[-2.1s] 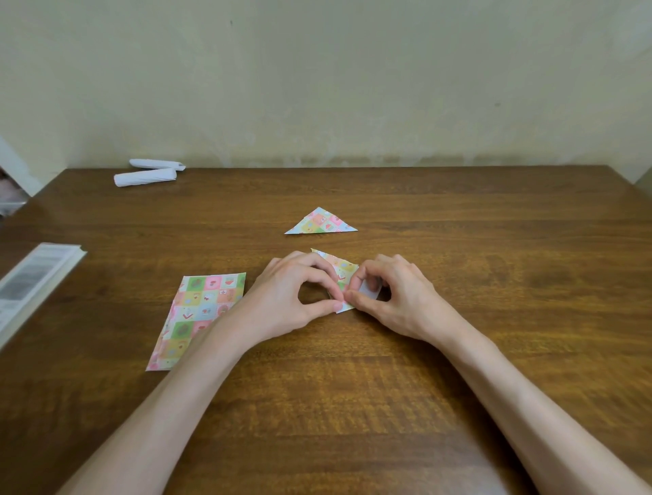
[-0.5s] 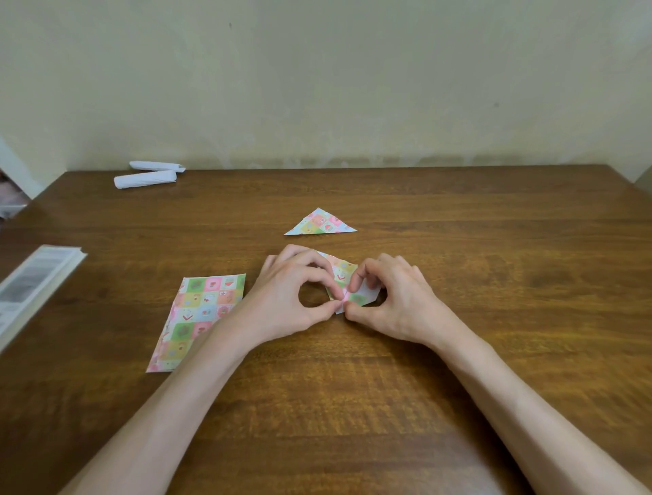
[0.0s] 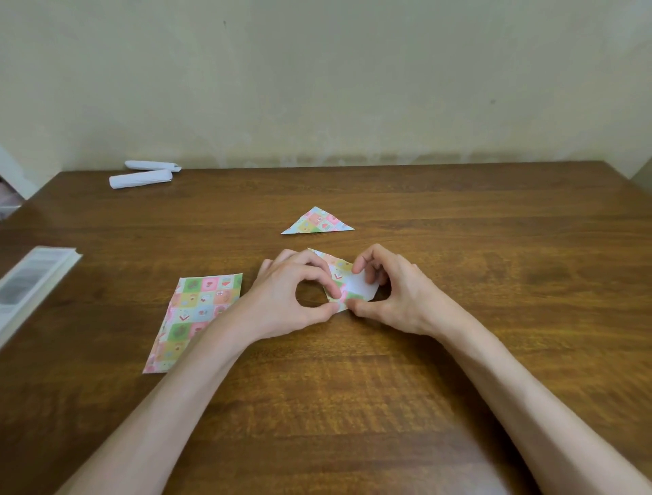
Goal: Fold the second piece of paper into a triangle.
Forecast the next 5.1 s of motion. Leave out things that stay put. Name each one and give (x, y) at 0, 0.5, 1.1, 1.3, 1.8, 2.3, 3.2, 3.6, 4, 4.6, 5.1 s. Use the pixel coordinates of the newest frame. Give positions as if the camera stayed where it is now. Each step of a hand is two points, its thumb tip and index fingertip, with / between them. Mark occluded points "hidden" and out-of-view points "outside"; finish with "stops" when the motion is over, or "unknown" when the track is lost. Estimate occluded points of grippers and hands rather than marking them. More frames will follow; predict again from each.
pastel patterned origami paper: (344, 282) (343, 281) (346, 285) (342, 289) (336, 291) (334, 285) (331, 275) stops
left hand: (341, 305)/(338, 298) (348, 304)/(339, 298) (325, 308)/(341, 255) (313, 305)/(344, 251) (336, 303)/(340, 241) (307, 279)/(328, 261) (326, 288)/(322, 296) (323, 291)/(316, 297) (320, 287)/(310, 293) (321, 281)/(303, 296) (322, 282)/(303, 296)
right hand: (346, 306)/(356, 274) (365, 303)/(357, 272) (381, 284)/(364, 266) (370, 292)/(348, 262) (358, 299)/(343, 261) (355, 305)/(350, 292) (344, 302)/(347, 300) (344, 277)/(358, 295) (344, 277)/(341, 274) (346, 280)/(337, 281) (346, 280)/(331, 283)

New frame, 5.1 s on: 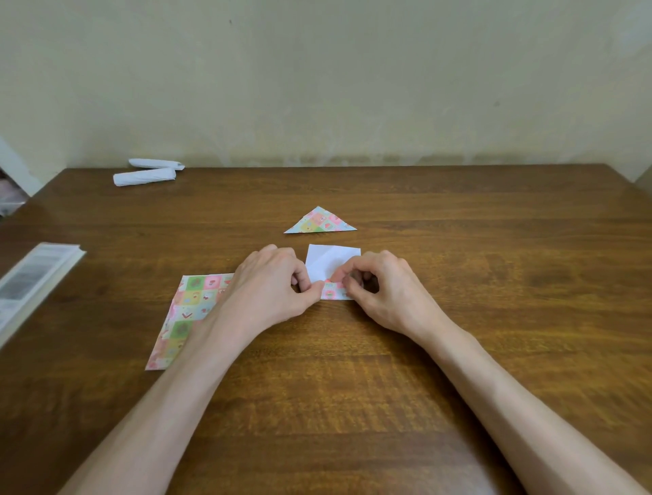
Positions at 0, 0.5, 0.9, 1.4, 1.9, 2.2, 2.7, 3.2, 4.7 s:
left hand: (324, 281)/(305, 296) (323, 289)/(308, 285) (312, 287)/(315, 286) (319, 290)/(314, 289) (320, 291)/(314, 290) (316, 291)/(315, 288) (314, 293)/(316, 288) (312, 295)/(316, 288) (325, 284)/(313, 289)
right hand: (348, 279)/(333, 282) (345, 277)/(332, 280) (347, 276)/(332, 280) (350, 275)/(332, 279) (322, 287)/(335, 282) (317, 291)/(334, 279) (311, 297)/(334, 279) (308, 294)/(334, 279) (322, 291)/(330, 277)

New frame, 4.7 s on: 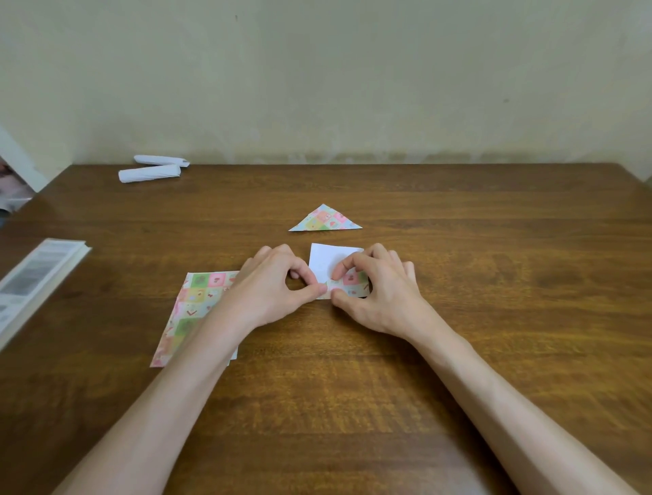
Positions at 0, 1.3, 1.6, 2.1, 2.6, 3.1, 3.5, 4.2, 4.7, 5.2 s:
pastel patterned origami paper: (335, 272) (339, 272) (339, 272) (339, 271) (345, 277) (349, 277) (352, 280) (338, 290) (336, 285) (333, 287)
left hand: (331, 283)/(318, 288) (340, 289)/(333, 283) (340, 289)/(332, 283) (332, 288)/(332, 283) (332, 293)/(332, 291) (322, 268)/(332, 262) (341, 286)/(349, 278) (352, 299)/(347, 295) (340, 285)/(324, 292) (338, 290)/(326, 260)
right hand: (328, 289)/(335, 276) (351, 290)/(347, 269) (361, 294)/(354, 257) (362, 293)/(355, 256) (367, 264)/(366, 244) (369, 262)/(372, 267) (379, 251)/(371, 265) (358, 301)/(356, 298) (353, 283)/(351, 278) (350, 283)/(350, 278)

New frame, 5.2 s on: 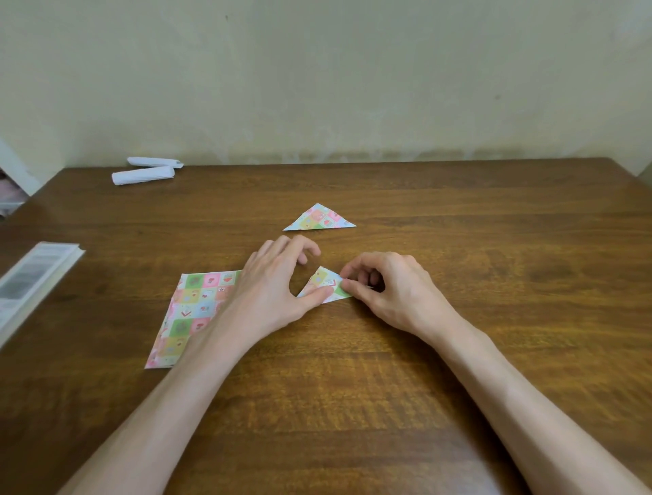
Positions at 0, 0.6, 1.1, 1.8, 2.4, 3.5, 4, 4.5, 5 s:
left hand: (332, 288)/(320, 258) (331, 284)/(335, 268) (331, 286)/(331, 275) (330, 286)/(333, 274) (329, 287)/(332, 278) (308, 305)/(330, 281) (306, 309)/(330, 284) (304, 310)/(328, 289) (314, 311)/(332, 289)
right hand: (344, 281)/(344, 276) (344, 280)/(343, 275) (346, 279)/(343, 279) (345, 281)/(340, 275) (342, 284)/(345, 282) (325, 295)/(343, 280) (309, 309)/(340, 283) (315, 302)/(339, 282) (351, 288)/(347, 266)

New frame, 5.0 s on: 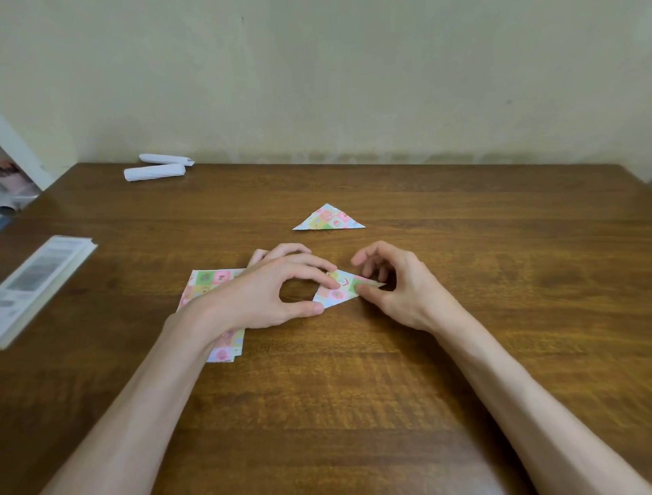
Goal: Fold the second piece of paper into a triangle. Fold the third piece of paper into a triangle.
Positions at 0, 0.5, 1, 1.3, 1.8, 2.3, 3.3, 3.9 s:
pastel patterned origami paper: (341, 287) (342, 288) (343, 287) (343, 284) (331, 250) (308, 222) stops
pastel patterned origami paper: (207, 311) (207, 311) (207, 311) (207, 311) (207, 311) (207, 311) (211, 311) (279, 264)
left hand: (323, 310)/(341, 289) (323, 309)/(341, 289) (333, 303)/(345, 274) (331, 299)/(340, 237) (307, 253)/(311, 264) (260, 220)/(265, 213) (205, 219)/(219, 193) (277, 227)/(278, 210)
right hand: (360, 289)/(356, 266) (390, 287)/(369, 247) (353, 290)/(359, 278) (361, 282)/(362, 270) (359, 257)/(359, 259) (327, 222)/(327, 221) (223, 304)/(241, 266) (296, 247)/(297, 242)

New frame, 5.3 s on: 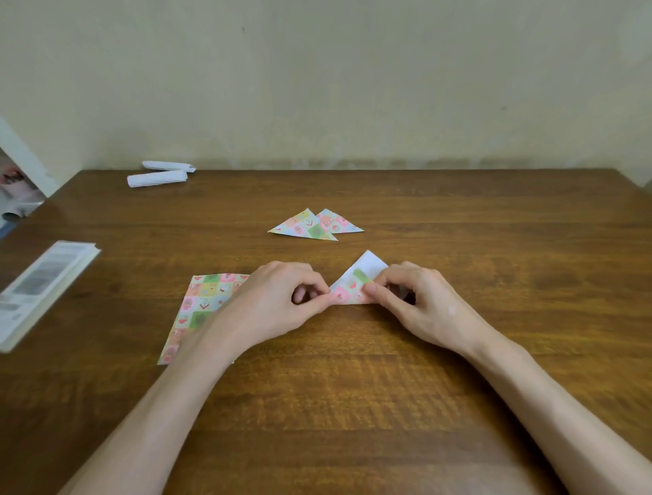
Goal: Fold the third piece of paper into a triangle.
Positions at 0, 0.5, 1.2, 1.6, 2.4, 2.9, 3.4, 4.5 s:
left hand: (338, 298)/(330, 302) (335, 291)/(316, 304) (335, 279)/(313, 300) (337, 279)/(312, 299) (340, 280)/(307, 297) (339, 289)/(329, 288) (331, 298)/(337, 287) (327, 299)/(336, 287)
right hand: (368, 289)/(371, 303) (364, 281)/(366, 274) (363, 275)/(357, 278) (364, 275)/(356, 277) (368, 277)/(356, 277) (365, 280)/(349, 278) (339, 294)/(355, 283) (324, 299)/(351, 285)

